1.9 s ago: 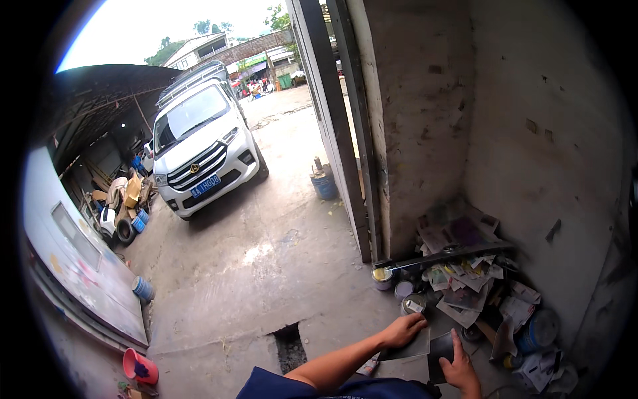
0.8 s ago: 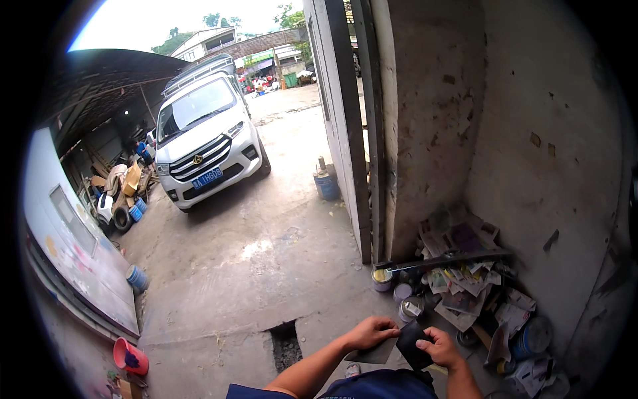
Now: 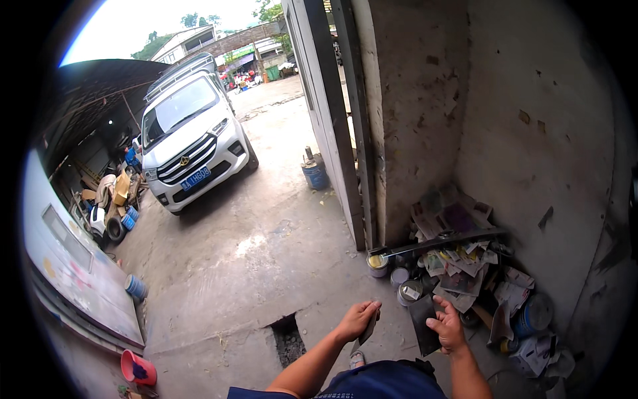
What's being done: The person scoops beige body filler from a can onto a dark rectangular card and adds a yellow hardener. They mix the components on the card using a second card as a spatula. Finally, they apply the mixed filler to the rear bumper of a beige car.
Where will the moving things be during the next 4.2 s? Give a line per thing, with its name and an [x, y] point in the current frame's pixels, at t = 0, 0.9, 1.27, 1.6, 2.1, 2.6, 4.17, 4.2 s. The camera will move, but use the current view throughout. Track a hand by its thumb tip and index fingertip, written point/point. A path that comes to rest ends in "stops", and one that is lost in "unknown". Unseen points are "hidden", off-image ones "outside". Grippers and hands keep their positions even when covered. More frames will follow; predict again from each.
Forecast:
dark rectangular metal card: [369, 327] [389, 312] [387, 309] [394, 314] [392, 311] [400, 320] [382, 300] [387, 306]
dark smudged rectangular card: [426, 324] [424, 319] [432, 315] [420, 320] [420, 319] [422, 321] [411, 328] [411, 326]
left hand: [377, 303]/[378, 315] [386, 303]/[388, 298] [390, 304]/[389, 295] [398, 309]/[397, 299] [399, 308]/[396, 297] [401, 317]/[400, 305] [388, 300]/[385, 288] [389, 301]/[386, 289]
right hand: [431, 319]/[433, 300] [431, 319]/[424, 305] [431, 322]/[430, 306] [417, 332]/[420, 311] [414, 333]/[418, 309] [414, 331]/[415, 309] [412, 335]/[420, 307] [410, 335]/[419, 308]

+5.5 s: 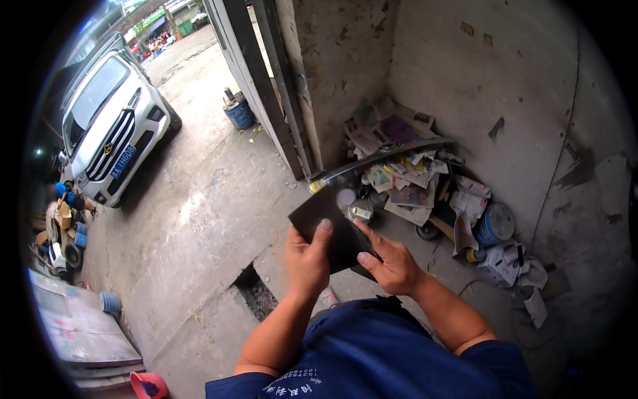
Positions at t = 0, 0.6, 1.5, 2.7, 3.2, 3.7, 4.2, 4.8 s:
dark rectangular metal card: [324, 229] [323, 224] [290, 267] [289, 251] [315, 270] [312, 325] [322, 351] [331, 348]
dark smudged rectangular card: [364, 249] [378, 245] [328, 233] [311, 224] [310, 242] [298, 297] [314, 318] [317, 323]
left hand: [327, 224]/[318, 209] [325, 222]/[318, 207] [294, 232]/[287, 214] [284, 220]/[286, 224] [290, 248]/[286, 248] [282, 313]/[282, 311] [290, 346]/[297, 346] [300, 345]/[304, 342]
right hand: [366, 255]/[360, 219] [379, 235]/[372, 216] [326, 220]/[321, 212] [309, 199]/[315, 209] [314, 234]/[308, 219] [293, 293]/[285, 283] [299, 316]/[296, 308] [300, 327]/[299, 323]

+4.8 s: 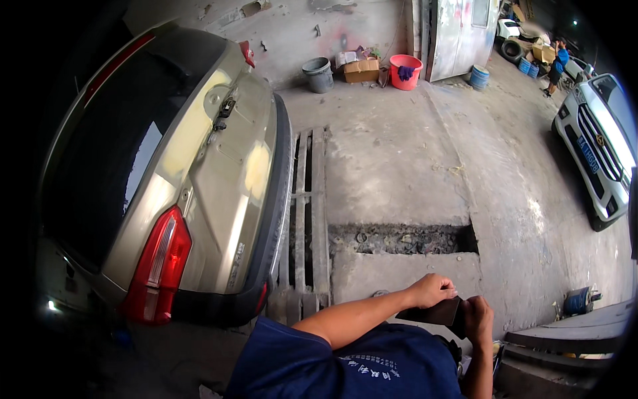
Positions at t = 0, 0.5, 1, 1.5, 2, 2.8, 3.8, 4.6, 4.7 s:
dark rectangular metal card: [431, 312] [427, 307] [441, 300] [453, 268] [473, 259] [459, 286] [499, 366] [517, 324] [517, 326]
dark smudged rectangular card: [460, 318] [493, 304] [461, 295] [451, 291] [443, 291] [480, 317] [499, 395] [518, 384] [513, 382]
left hand: [456, 293]/[450, 294] [454, 285]/[442, 289] [456, 275]/[451, 272] [460, 239]/[457, 237] [471, 226]/[468, 224] [483, 262]/[471, 270] [515, 368]/[507, 365] [527, 324]/[526, 320] [528, 322]/[528, 318]
right hand: [467, 303]/[470, 304] [504, 298]/[501, 303] [470, 293]/[464, 297] [464, 280]/[465, 286] [451, 288]/[456, 289] [489, 325]/[485, 326] outside/[502, 390] [523, 384]/[520, 380] [517, 384]/[516, 379]

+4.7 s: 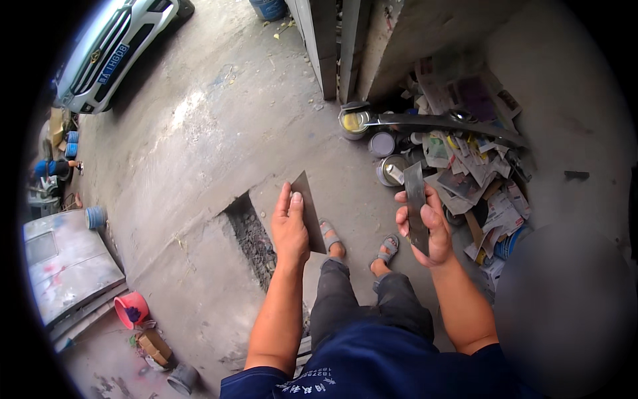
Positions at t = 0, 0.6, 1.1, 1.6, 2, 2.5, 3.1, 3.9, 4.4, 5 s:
dark rectangular metal card: [308, 212] [330, 209] [338, 202] [335, 195] [332, 203] [328, 211] [317, 205] [327, 199] [329, 199] [328, 212]
dark smudged rectangular card: [417, 208] [411, 222] [377, 194] [345, 193] [338, 201] [337, 204] [348, 219] [363, 201] [362, 189] [359, 194]
left hand: [295, 194]/[290, 182] [321, 199]/[316, 181] [327, 193]/[327, 180] [332, 192]/[326, 179] [329, 202]/[322, 187] [321, 205]/[319, 191] [307, 197]/[315, 193] [318, 197]/[321, 185] [326, 198]/[321, 190] [318, 198]/[328, 206]
right hand: [423, 211]/[409, 183] [414, 231]/[406, 207] [371, 206]/[372, 183] [343, 211]/[339, 181] [339, 218]/[333, 190] [339, 219]/[331, 198] [354, 232]/[345, 218] [366, 196]/[358, 194] [361, 184]/[358, 184] [362, 192]/[363, 186]

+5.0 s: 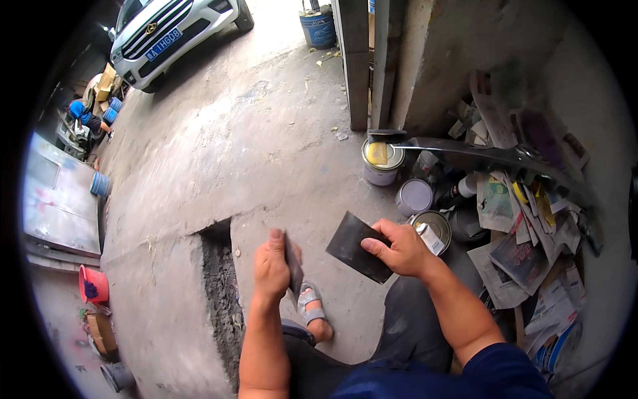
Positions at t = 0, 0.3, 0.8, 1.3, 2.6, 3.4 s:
dark rectangular metal card: [293, 264] [324, 288] [323, 289] [321, 268] [286, 268] [304, 286]
dark smudged rectangular card: [360, 247] [361, 273] [370, 250] [350, 254] [315, 252] [323, 257]
small white hardener tube: [430, 238] [430, 238] [430, 238] [430, 238] [454, 260] [450, 277]
left hand: [279, 232]/[297, 255] [330, 246]/[331, 249] [330, 244]/[329, 253] [323, 237]/[319, 252] [293, 238]/[289, 237] [307, 249]/[306, 257]
right hand: [366, 245]/[371, 237] [358, 269]/[365, 261] [378, 241]/[383, 243] [375, 237]/[377, 251] [442, 260]/[447, 256] [446, 241]/[452, 237]

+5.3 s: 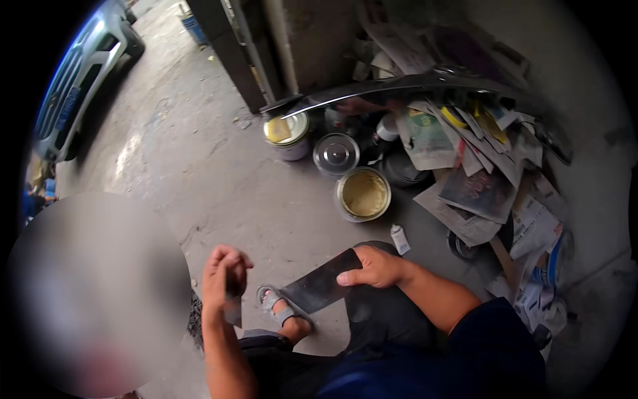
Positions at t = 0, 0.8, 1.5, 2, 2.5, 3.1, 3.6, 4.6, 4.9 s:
dark rectangular metal card: [233, 297] [323, 263] [340, 250] [340, 249] [344, 249] [341, 243] [314, 237] [293, 254] [300, 252]
dark smudged rectangular card: [321, 282] hidden hidden hidden hidden hidden [395, 199] [344, 252] [332, 218]
left hand: [245, 254]/[250, 262] [321, 236]/[315, 218] [344, 222]/[336, 211] [344, 221]/[336, 208] [345, 221]/[337, 209] [345, 217]/[335, 205] [315, 213]/[310, 222] [288, 255]/[294, 224] [286, 252]/[291, 224]
right hand: [348, 273]/[337, 267] [365, 201]/[363, 201] [357, 208]/[347, 204] [364, 210]/[362, 207] [357, 214]/[355, 212] [377, 210]/[374, 208] [415, 215]/[404, 203] [385, 261]/[371, 267] [374, 234]/[351, 231]

